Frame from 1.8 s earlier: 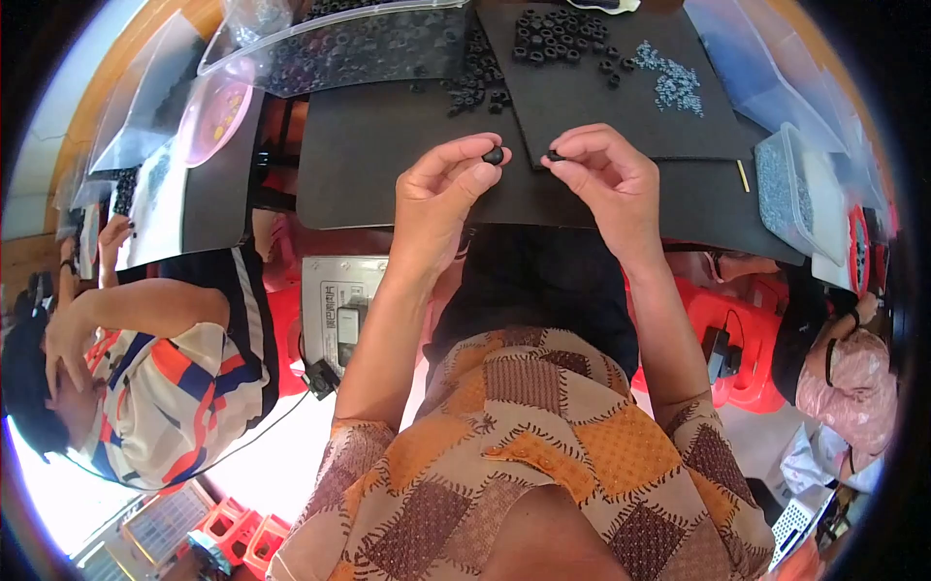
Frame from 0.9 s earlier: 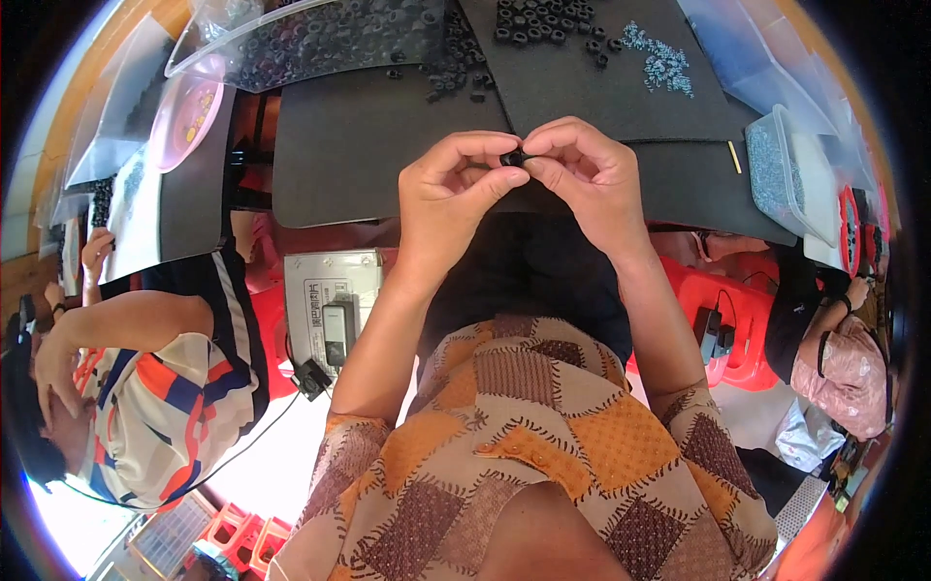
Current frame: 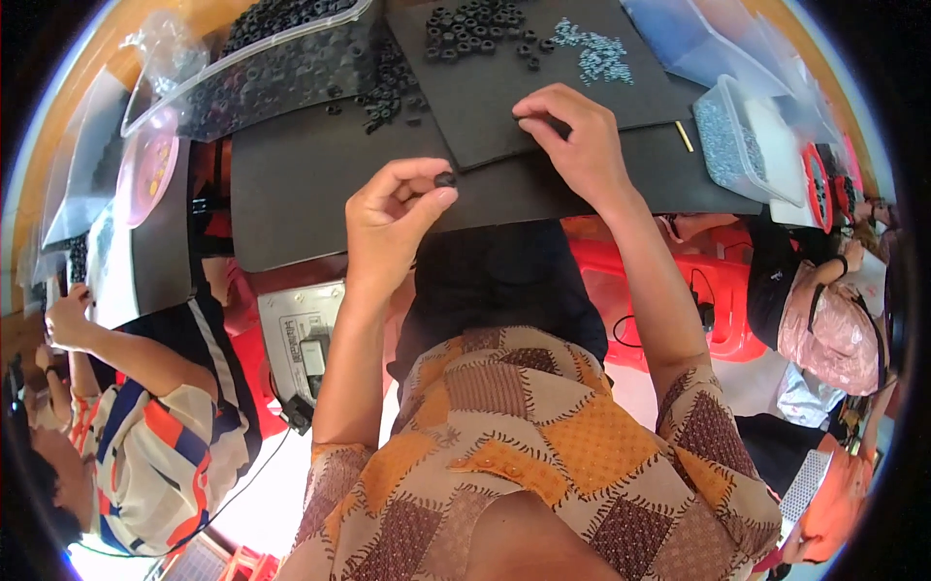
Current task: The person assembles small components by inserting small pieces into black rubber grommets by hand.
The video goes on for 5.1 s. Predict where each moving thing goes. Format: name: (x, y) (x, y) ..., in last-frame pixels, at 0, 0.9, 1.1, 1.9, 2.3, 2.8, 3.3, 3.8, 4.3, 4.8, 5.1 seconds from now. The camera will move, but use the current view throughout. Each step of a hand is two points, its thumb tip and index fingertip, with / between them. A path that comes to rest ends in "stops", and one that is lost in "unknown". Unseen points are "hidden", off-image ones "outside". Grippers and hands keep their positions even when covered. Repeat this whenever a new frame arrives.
black rubber grommet: (445, 180) (441, 174) (443, 174) (447, 182) (433, 164) (452, 170) (458, 176) (465, 179) (473, 188) (477, 194) hidden
small black insert: (519, 116) (517, 76) (517, 76) (517, 76) (527, 67) (473, 163) (472, 177) (477, 182) hidden hidden hidden
tiny blue ring piece: hidden hidden (499, 128) (450, 179) (431, 163) (455, 170) hidden hidden hidden hidden hidden
left hand: (447, 195)/(442, 169) (444, 189)/(441, 162) (444, 186)/(436, 158) (445, 195)/(443, 173) (425, 178)/(424, 148) (452, 187)/(446, 156) (462, 192)/(452, 161) (464, 193)/(466, 169) (465, 202)/(470, 181) (461, 200)/(467, 187) (469, 201)/(478, 185)
right hand: (527, 122)/(523, 111) (581, 81)/(583, 77) (510, 132)/(515, 116) (472, 181)/(470, 163) (532, 72)/(529, 58) (487, 170)/(488, 156) (486, 185)/(487, 173) (481, 192)/(486, 181) (485, 197)/(493, 185) (486, 195)/(488, 175) (487, 202)/(491, 183)

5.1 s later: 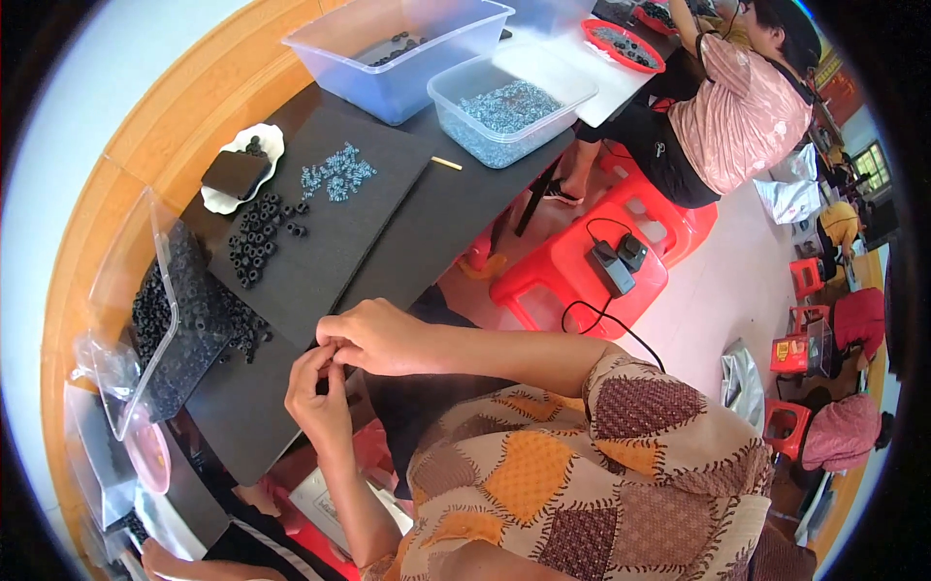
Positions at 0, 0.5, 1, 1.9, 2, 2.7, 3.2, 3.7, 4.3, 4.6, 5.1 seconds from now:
left hand: (334, 361)/(328, 348) (336, 364)/(327, 351) (328, 359)/(317, 348) (325, 361)/(300, 348) (325, 361)/(293, 346) (324, 361)/(250, 339) (320, 363)/(251, 336) (317, 362)/(251, 336) stops
right hand: (340, 355)/(332, 342) (341, 355)/(335, 340) (333, 353)/(327, 341) (261, 333)/(259, 327) (257, 333)/(257, 327) (274, 356)/(269, 344) (272, 351)/(279, 345) (274, 351)/(280, 343) stops

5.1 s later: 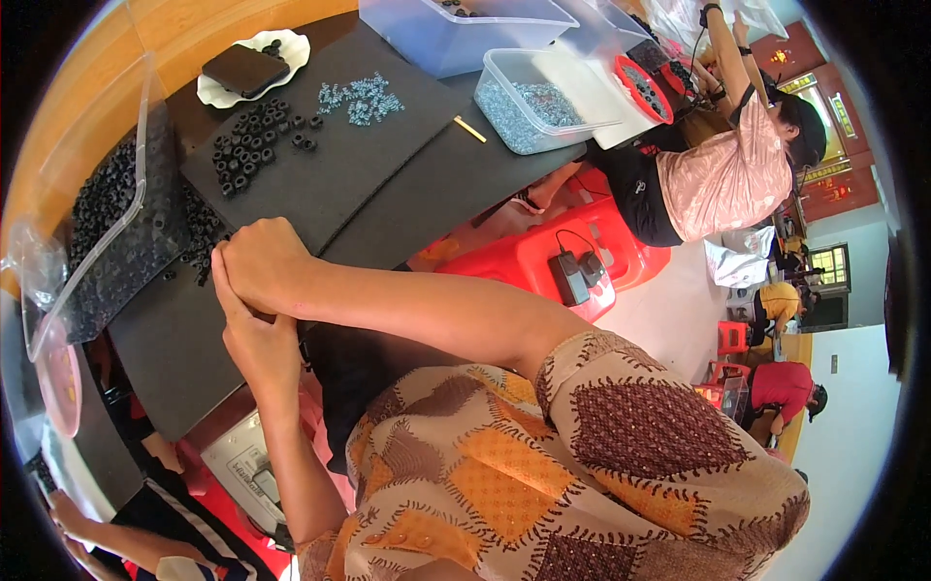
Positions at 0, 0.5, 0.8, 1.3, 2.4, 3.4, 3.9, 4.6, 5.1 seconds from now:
left hand: (281, 291)/(216, 248) (280, 291)/(216, 246) (283, 302)/(220, 249) (296, 295)/(267, 255) (280, 290)/(279, 265) (295, 296)/(289, 276) (307, 298)/(300, 277) (317, 293)/(232, 247) (315, 295)/(250, 242)
right hand: (235, 274)/(246, 270) (237, 273)/(247, 270) (228, 266)/(239, 263) (307, 231)/(295, 225) (306, 290)/(304, 279) (307, 292)/(315, 277) (320, 282)/(316, 269) (268, 242)/(249, 241) (251, 259)/(241, 246)

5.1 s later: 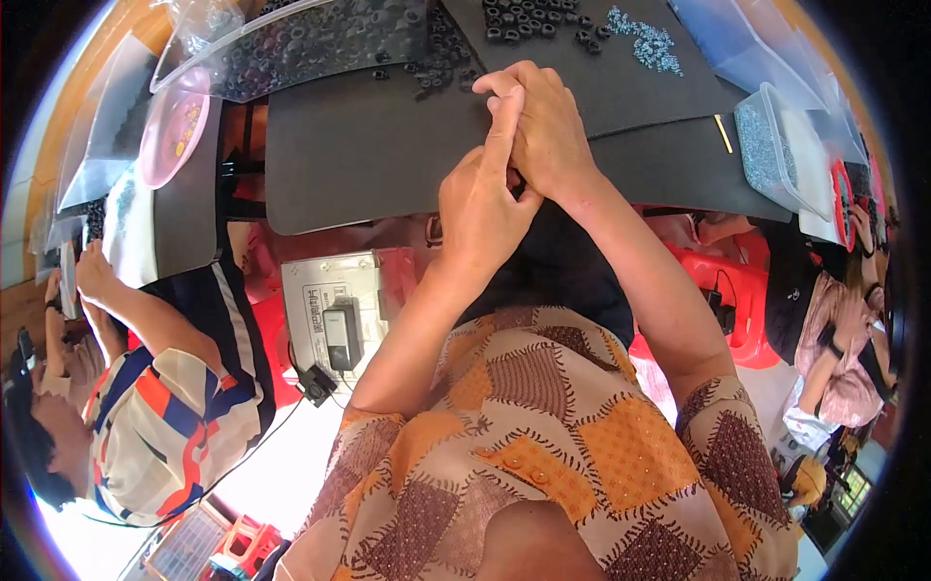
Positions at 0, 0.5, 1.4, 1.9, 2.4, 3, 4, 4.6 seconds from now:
black rubber grommet: (583, 36) (583, 36) (583, 36) (583, 36) (583, 36) (521, 140) (503, 131) (501, 132)
left hand: (532, 181)/(507, 92) (525, 181)/(512, 96) (534, 179)/(514, 97) (524, 155)/(509, 109) (519, 165)/(514, 122) (511, 151)/(509, 122) (500, 141)/(496, 120) (491, 143)/(490, 115)
right hand: (488, 109)/(482, 91) (479, 107)/(483, 103) (502, 98)/(499, 92) (629, 79)/(628, 58) (598, 48)/(603, 30) (526, 149)/(521, 132) (623, 23)/(624, 18) (536, 141)/(532, 131)

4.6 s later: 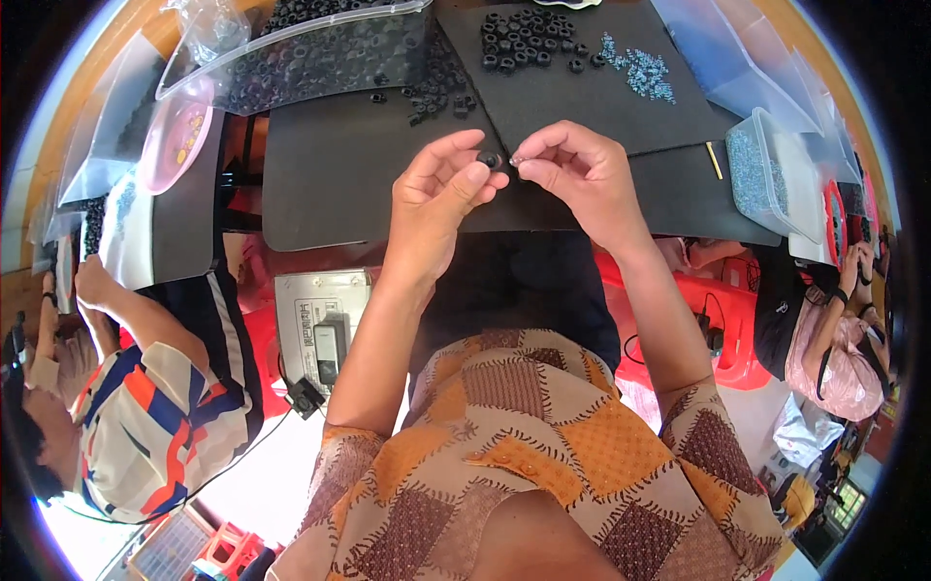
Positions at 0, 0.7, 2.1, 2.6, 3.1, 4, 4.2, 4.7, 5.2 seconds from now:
black rubber grommet: (489, 160) (489, 168) (487, 186) (436, 181) (429, 169) (483, 184) (479, 194) (485, 192) (491, 183)
tiny blue ring piece: (515, 161) (512, 160) hidden (444, 176) (436, 165) hidden hidden hidden hidden
small black insert: hidden hidden hidden hidden (467, 117) (499, 187) (493, 192) (496, 195) (501, 186)
left hand: (479, 170)/(479, 141) (493, 187)/(481, 152) (482, 196)/(484, 167) (440, 190)/(436, 166) (431, 179)/(428, 149) (484, 198)/(484, 173) (477, 203)/(480, 181) (480, 200)/(481, 179) (482, 190)/(481, 164)
right hand: (522, 168)/(519, 159) (519, 168)/(522, 156) (506, 183)/(503, 176) (472, 146)/(474, 139) (473, 126)/(477, 116) (501, 195)/(512, 176) (493, 203)/(507, 182) (491, 203)/(512, 192) (499, 195)/(510, 187)

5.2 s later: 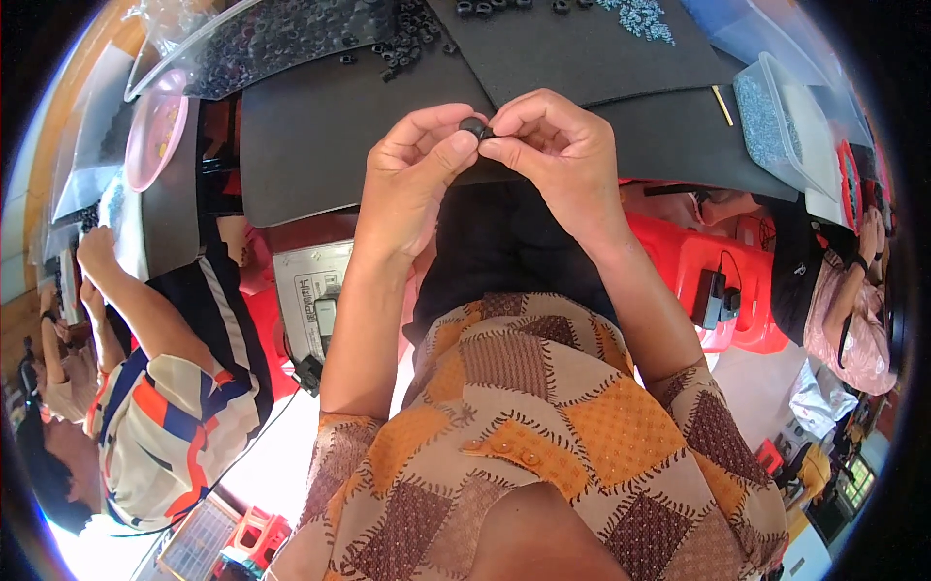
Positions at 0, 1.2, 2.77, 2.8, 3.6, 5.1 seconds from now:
black rubber grommet: (473, 129) (482, 139) (454, 125) (454, 126) (468, 139) (495, 152)
left hand: (466, 139)/(464, 112) (486, 153)/(481, 121) (447, 143)/(454, 114) (447, 143)/(453, 113) (470, 156)/(464, 125) (492, 159)/(495, 139)
right hand: (485, 143)/(497, 133) (496, 151)/(506, 140) (485, 150)/(494, 127) (485, 150)/(494, 127) (488, 156)/(499, 139) (520, 149)/(520, 137)

